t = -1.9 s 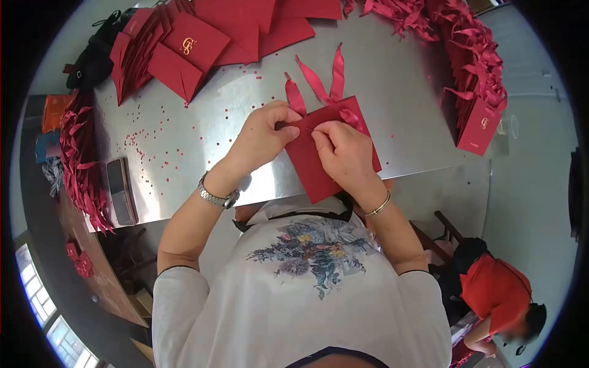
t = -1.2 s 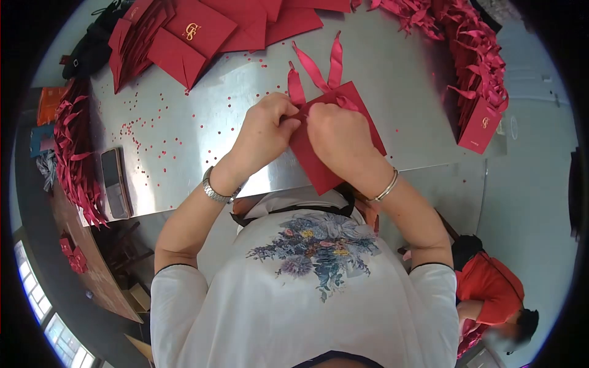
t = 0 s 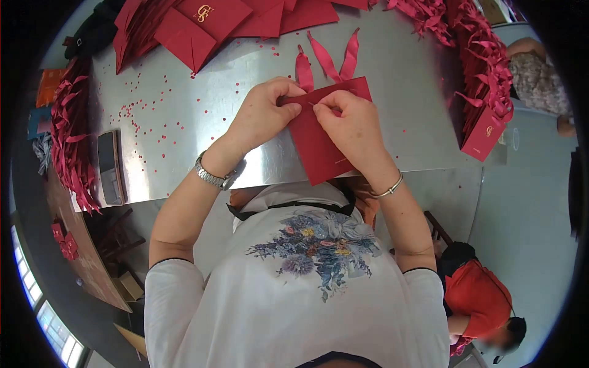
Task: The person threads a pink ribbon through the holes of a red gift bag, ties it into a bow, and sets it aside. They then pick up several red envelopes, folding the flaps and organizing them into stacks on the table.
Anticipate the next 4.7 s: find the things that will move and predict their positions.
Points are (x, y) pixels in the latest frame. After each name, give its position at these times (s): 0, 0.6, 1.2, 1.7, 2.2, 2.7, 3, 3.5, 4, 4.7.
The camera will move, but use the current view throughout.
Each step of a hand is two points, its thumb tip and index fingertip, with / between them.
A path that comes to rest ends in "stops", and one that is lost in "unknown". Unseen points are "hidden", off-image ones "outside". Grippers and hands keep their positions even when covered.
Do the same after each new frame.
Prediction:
red gift bag with gold logo: (329, 133) (337, 125) (343, 132) (359, 132) (349, 128) (349, 123) (348, 127) (384, 140) (474, 170) (483, 144)
pink satin ribbon: (337, 111) (347, 86) (354, 96) (360, 100) (356, 114) (320, 103) (318, 104) (344, 104) (460, 135) (489, 125)
left hand: (297, 109)/(302, 100) (297, 110)/(301, 96) (294, 104)/(307, 99) (309, 118)/(312, 114) (293, 117)/(300, 112) (254, 56)/(251, 56) (252, 54)/(252, 48) (318, 122)/(307, 115) (446, 133)/(449, 125) (474, 132)/(475, 105)
right hand: (319, 107)/(321, 107) (316, 105)/(322, 107) (310, 118)/(319, 103) (315, 126)/(325, 113) (340, 161)/(362, 122) (339, 154)/(371, 104) (339, 155)/(368, 108) (354, 159)/(385, 120) (452, 167)/(477, 167) (496, 138)/(499, 135)

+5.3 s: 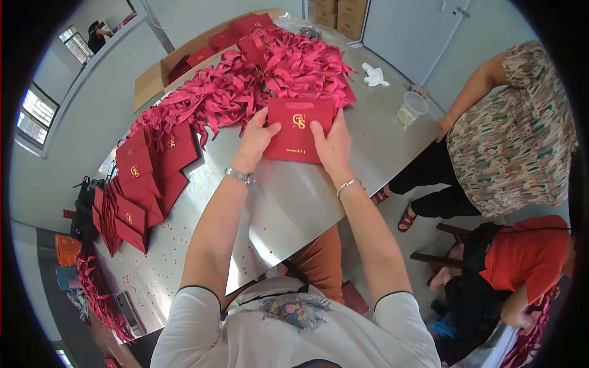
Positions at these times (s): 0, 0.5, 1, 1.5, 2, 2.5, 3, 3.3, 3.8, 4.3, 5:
red gift bag with gold logo: (299, 131) (299, 161) (289, 189) (292, 165) (312, 148) (311, 142) (307, 139) (307, 139) (307, 139) hidden hidden
pink satin ribbon: (299, 105) (305, 131) (301, 155) (303, 128) (320, 116) hidden hidden hidden hidden hidden hidden
row of red gift bags with ribbons: (308, 75) (314, 90) (314, 98) (316, 80) (324, 73) (320, 72) (315, 72) stops
red gift bag with gold logo: (137, 174) (137, 174) (137, 174) (137, 174) (137, 174) (137, 174) (137, 174) (137, 174) (137, 174) (148, 177) (185, 218)
red gift bag with gold logo: hidden hidden hidden hidden hidden hidden hidden (121, 159) (121, 159) (139, 170) (169, 186)
left hand: (280, 124)/(278, 106) (279, 148)/(259, 131) (272, 206)/(259, 180) (277, 190)/(262, 160) (291, 170)/(278, 138) (290, 170)/(278, 140) (275, 187)/(271, 170) (172, 211)/(158, 194) (132, 239)/(114, 235) (143, 240)/(122, 228) (162, 240)/(148, 226)
right hand: (314, 125)/(340, 108) (322, 152)/(353, 134) (343, 164)/(359, 154) (333, 169)/(352, 150) (330, 165)/(355, 135) (334, 158)/(340, 148) (347, 193)/(365, 177) (311, 235)/(319, 220) (165, 214)/(164, 193) (143, 176)/(146, 163) (190, 208)/(191, 190)

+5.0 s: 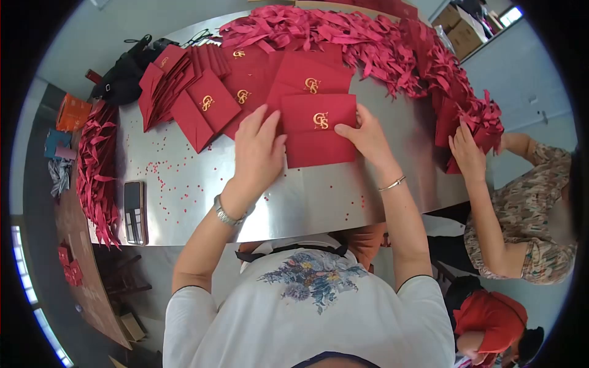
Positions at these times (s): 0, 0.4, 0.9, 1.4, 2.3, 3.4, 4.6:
red gift bag with gold logo: (319, 130) (324, 150) (319, 150) (318, 166) (318, 187) (326, 206) (316, 206)
red gift bag with gold logo: (309, 88) (301, 117) stops
pink satin ribbon: hidden hidden hidden (371, 101) (351, 122) (341, 179) (338, 181)
left hand: (279, 139)/(277, 113) (325, 131)/(327, 112) (317, 128)/(313, 113) (317, 140)/(318, 131) (317, 156)/(322, 149) (285, 154)/(288, 152) (280, 202)/(275, 199)
right hand: (338, 126)/(340, 108) (339, 147)/(352, 121) (366, 83)/(363, 79) (370, 149)/(371, 135) (328, 153)/(332, 153) (334, 184)/(338, 168) (385, 163)/(383, 155)

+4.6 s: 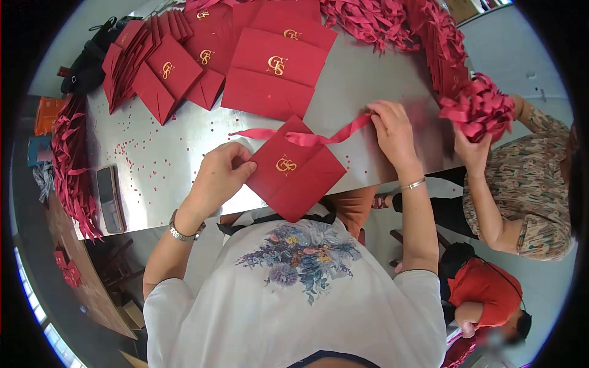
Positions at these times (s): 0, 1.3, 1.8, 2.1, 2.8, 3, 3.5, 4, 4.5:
red gift bag with gold logo: (293, 169) (312, 161) (314, 163) (317, 163) (313, 170) (314, 168) (313, 146) stops
pink satin ribbon: (318, 140) (337, 129) (335, 133) (336, 134) (336, 144) (339, 142) (317, 120) (298, 133) (301, 136)
left hand: (251, 167)/(245, 165) (277, 150)/(275, 144) (277, 148)/(280, 143) (278, 151)/(283, 146) (281, 156)/(285, 155) (279, 158)/(285, 154) (268, 139)/(275, 138) (253, 121)/(262, 107) (264, 124)/(265, 115)
right hand: (372, 118)/(369, 109) (312, 158)/(313, 153) (297, 153)/(302, 152) (292, 153)/(297, 154) (285, 169)/(294, 158) (285, 168)/(295, 157) (285, 181)/(307, 147) (288, 177)/(322, 133) (290, 171)/(317, 131)

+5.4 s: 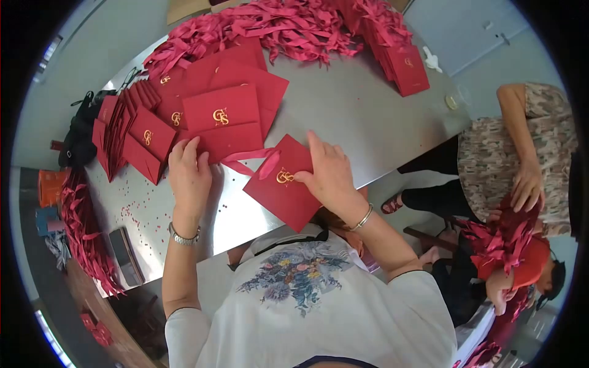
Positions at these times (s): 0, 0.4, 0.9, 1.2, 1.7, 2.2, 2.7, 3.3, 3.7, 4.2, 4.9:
red gift bag with gold logo: (290, 182) (361, 139) (334, 148) (336, 149) (331, 152) (332, 155) (332, 159) stops
red gift bag with gold logo: (223, 123) (225, 126) (220, 141) stops
pink satin ribbon: (268, 165) (318, 109) (324, 111) stops
pink satin ribbon: hidden hidden hidden (304, 53) (347, 98) (325, 76) (365, 128) (370, 137) (368, 137) (367, 136) (365, 133)
left hand: (202, 152)/(196, 136) (205, 157)/(198, 140) (290, 156)/(293, 137) (313, 136)/(311, 115) (331, 111)/(324, 107) (325, 150)/(336, 143) (318, 136)/(327, 129) (315, 160)/(333, 148) (316, 169)/(333, 157) (318, 168)/(330, 149) (318, 159)/(322, 138)
right hand: (300, 175)/(312, 135) (380, 137)/(379, 121) (313, 63)/(313, 52) (313, 65)/(312, 62) (373, 115)/(375, 105) (328, 88)/(334, 86) (344, 109)/(342, 107) stops

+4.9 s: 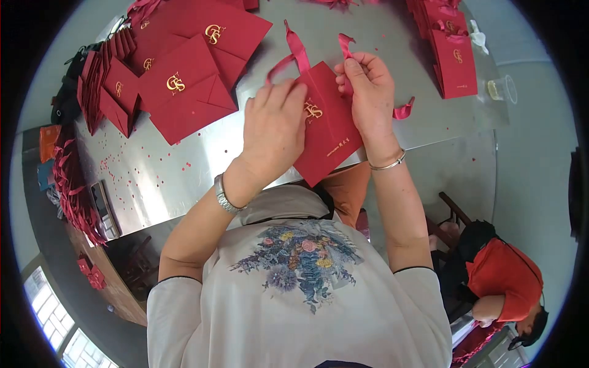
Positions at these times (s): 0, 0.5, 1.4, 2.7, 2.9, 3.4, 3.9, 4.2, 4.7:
red gift bag with gold logo: (318, 124) (333, 112) (442, 120) (461, 151) (455, 148) (437, 148) (386, 153) (316, 157) (219, 152)
pink satin ribbon: (294, 55) (311, 49) (426, 21) (477, 77) (462, 75) (447, 74) (366, 96) (288, 103) (134, 120)
pink satin ribbon: (370, 92) (390, 75) hidden hidden hidden hidden (378, 65) stops
left hand: (302, 118)/(310, 90) (303, 93)/(300, 82) (399, 68)/(385, 50) (429, 95)/(421, 74) (431, 89)/(420, 81) (425, 92)/(423, 106) (370, 144)/(386, 124) (302, 135)/(331, 127) (172, 150)/(181, 132)
right hand: (350, 60)/(346, 57) (397, 53)/(392, 50) (440, 141)/(458, 106) (442, 198)/(452, 150) (439, 178)/(444, 151) (433, 170)/(431, 129) (389, 159)/(388, 125) (348, 156)/(338, 116) (283, 151)/(274, 108)

